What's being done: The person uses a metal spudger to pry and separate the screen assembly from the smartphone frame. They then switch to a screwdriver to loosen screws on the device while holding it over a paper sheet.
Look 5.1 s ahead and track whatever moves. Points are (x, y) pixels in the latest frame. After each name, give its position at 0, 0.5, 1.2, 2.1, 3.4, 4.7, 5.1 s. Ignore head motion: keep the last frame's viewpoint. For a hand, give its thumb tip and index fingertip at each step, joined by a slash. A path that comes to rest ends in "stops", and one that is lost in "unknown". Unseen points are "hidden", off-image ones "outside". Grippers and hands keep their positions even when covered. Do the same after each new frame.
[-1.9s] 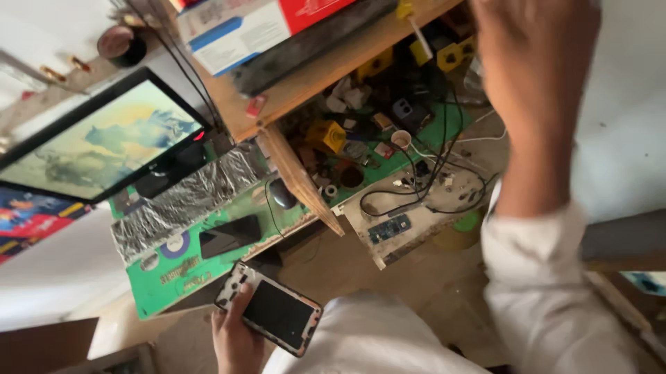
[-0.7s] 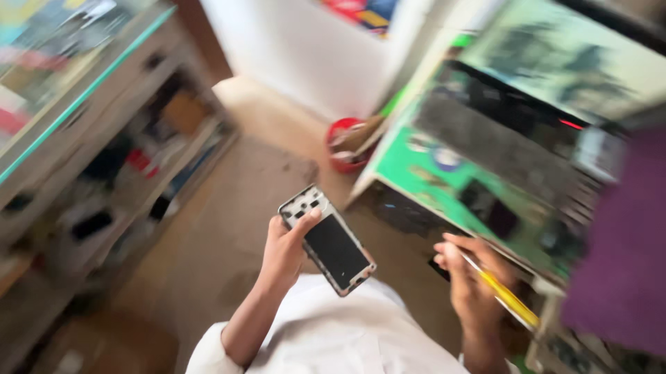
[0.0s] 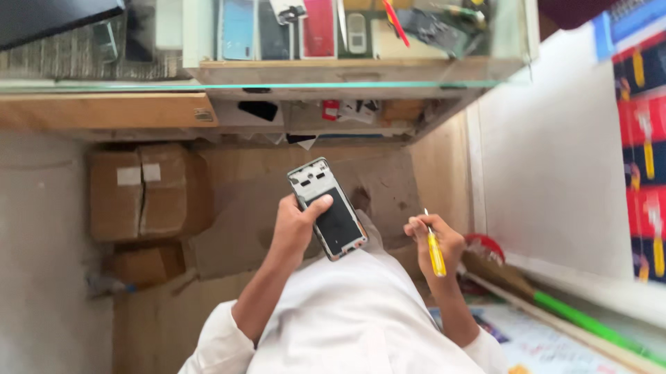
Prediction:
smartphone frame: (327, 208) (324, 129) (327, 42) (482, 275) outside outside (392, 346)
yellow-handled screwdriver: (434, 247) (376, 73) (394, 23) (506, 355) hidden hidden outside
left hand: (328, 200)/(329, 196) (323, 117)/(320, 116) (329, 30)/(327, 28) (496, 276)/(490, 270) outside outside (407, 332)/(410, 318)
right hand: (413, 217)/(411, 219) (357, 59)/(369, 49) (378, 0)/(381, 9) (511, 319)/(505, 320) outside outside outside/(439, 368)

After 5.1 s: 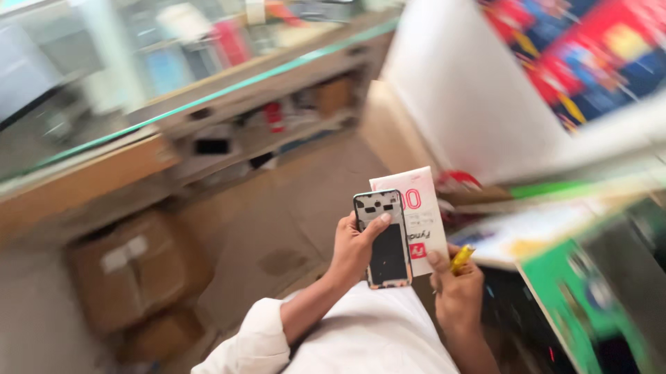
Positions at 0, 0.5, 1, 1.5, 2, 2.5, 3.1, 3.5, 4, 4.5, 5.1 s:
smartphone frame: (383, 239) (279, 141) (239, 104) (208, 85) (228, 69) (239, 63) (235, 53) (234, 62) (225, 52) (227, 47) (229, 48)
yellow-handled screwdriver: (460, 260) (331, 129) (268, 49) (178, 42) (237, 29) (256, 43) (248, 40) (245, 41) (280, 21) (265, 54) (264, 60)
white paper sheet with red print: (412, 220) (282, 120) (231, 88) (200, 67) (224, 48) (230, 44) (218, 31) (220, 37) (213, 27) stops
silver-backed phone screen assembly: (187, 26) (187, 26) (187, 26) (177, 24) (170, 32) (170, 32) (166, 22) (160, 15) stops
left hand: (387, 217)/(388, 212) (269, 123)/(277, 125) (229, 96)/(229, 97) (197, 70)/(201, 72) (218, 53)/(220, 59) (233, 53)/(227, 62) (232, 42)/(216, 44) (228, 49)/(224, 55) (222, 41)/(218, 49) (230, 44)/(192, 25) (233, 46)/(204, 28)
right hand: (430, 253)/(434, 247) (318, 138)/(319, 139) (254, 53)/(257, 48) (166, 47)/(167, 33) (233, 29)/(229, 21) (248, 45)/(250, 39) (244, 43)/(240, 33) (247, 43)/(241, 36) (276, 11)/(270, 25) (259, 55)/(256, 45) (259, 62)/(251, 51)

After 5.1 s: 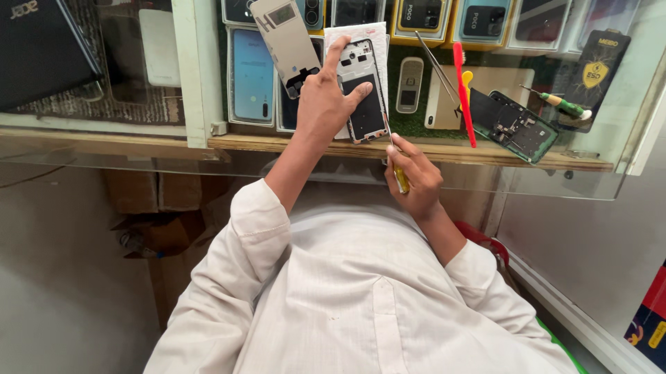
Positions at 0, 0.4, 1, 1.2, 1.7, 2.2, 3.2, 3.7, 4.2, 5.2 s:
yellow-handled screwdriver: (398, 168) (398, 167) (393, 162) (394, 156) (397, 154) (397, 159) (394, 148) (393, 145) (393, 151) (390, 136)
left hand: (369, 88)/(345, 37) (369, 85)/(346, 33) (368, 83)/(344, 32) (369, 83)/(344, 35) (371, 86)/(347, 37) (372, 90)/(348, 38) (371, 93)/(348, 46) stops
right hand: (389, 159)/(389, 146) (392, 157)/(393, 139) (386, 149)/(390, 139) (388, 146)/(391, 134) (388, 144)/(391, 133) (389, 147)/(392, 134) (386, 143)/(390, 131) (387, 141)/(391, 129) (385, 140)/(389, 128) (383, 130)/(387, 121)

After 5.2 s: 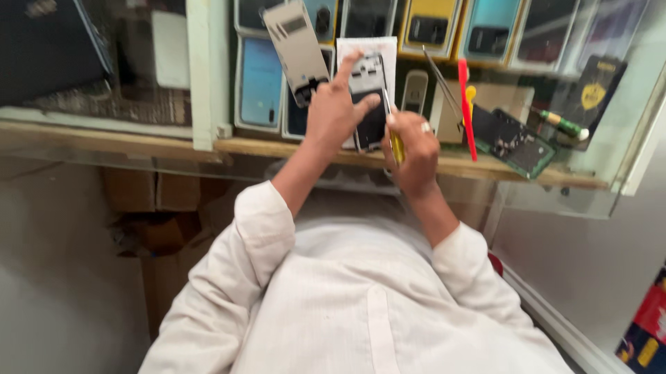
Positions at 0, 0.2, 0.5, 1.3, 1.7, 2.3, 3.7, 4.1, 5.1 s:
yellow-handled screwdriver: (393, 137) (395, 144) (395, 144) (393, 135) (395, 142) (393, 135) (391, 127) (389, 124) (389, 119)
right hand: (387, 132)/(392, 123) (388, 133)/(392, 124) (387, 133)/(393, 124) (386, 130)/(391, 120) (386, 128)/(391, 119) (385, 123)/(390, 113) (383, 118)/(388, 108) (384, 116)/(388, 105) (382, 109)/(387, 99)

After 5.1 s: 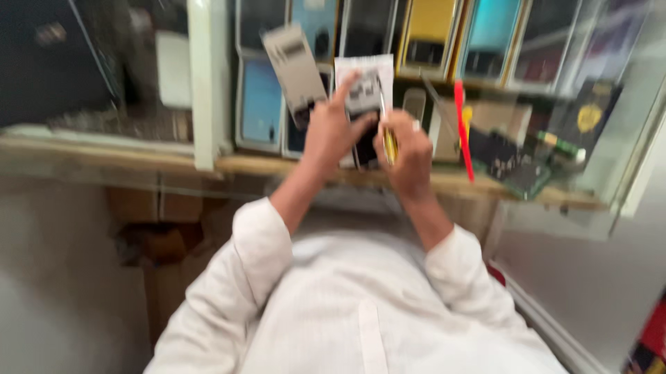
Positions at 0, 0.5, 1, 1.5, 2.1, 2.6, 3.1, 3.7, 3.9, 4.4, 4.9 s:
smartphone frame: (365, 119) (366, 121) (367, 119) (365, 119) (365, 120) (366, 120) (366, 121) (364, 126) (358, 141) (355, 176) (349, 176)
yellow-handled screwdriver: (387, 137) (387, 125) (388, 130) (387, 124) (387, 119) (388, 128) (389, 118) (401, 129) (402, 148) (398, 182) (408, 180)
white paper sheet with red print: (364, 107) (364, 107) (364, 107) (364, 107) (364, 107) (364, 107) (364, 107) (370, 117) (370, 138) (367, 168) (364, 170)
left hand: (373, 117)/(356, 70) (373, 117)/(356, 72) (375, 118)/(357, 70) (373, 117)/(356, 69) (373, 117)/(357, 69) (374, 119)/(357, 71) (373, 118)/(357, 71) (372, 123)/(342, 75) (359, 130)/(337, 104) (355, 155)/(361, 167) (359, 159)/(361, 164)
right hand: (380, 127)/(386, 117) (378, 126)/(383, 117) (379, 121)/(385, 111) (379, 117)/(384, 108) (381, 117)/(386, 107) (379, 119)/(384, 109) (381, 117)/(386, 107) (391, 123)/(396, 111) (392, 144)/(396, 132) (389, 176)/(392, 163) (397, 176)/(395, 163)

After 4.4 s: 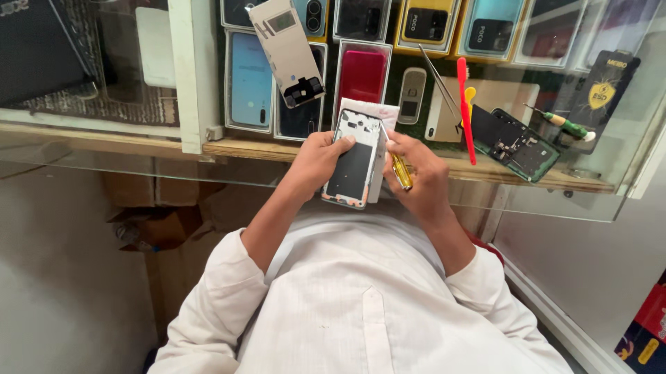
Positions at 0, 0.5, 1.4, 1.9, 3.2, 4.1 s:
yellow-handled screwdriver: (398, 164) (407, 162) (414, 154) (405, 151) (427, 132) (390, 138)
right hand: (387, 157)/(391, 144) (396, 158)/(395, 144) (399, 150)/(396, 139) (393, 148)/(390, 136) (411, 120)/(406, 118) (370, 124)/(375, 121)

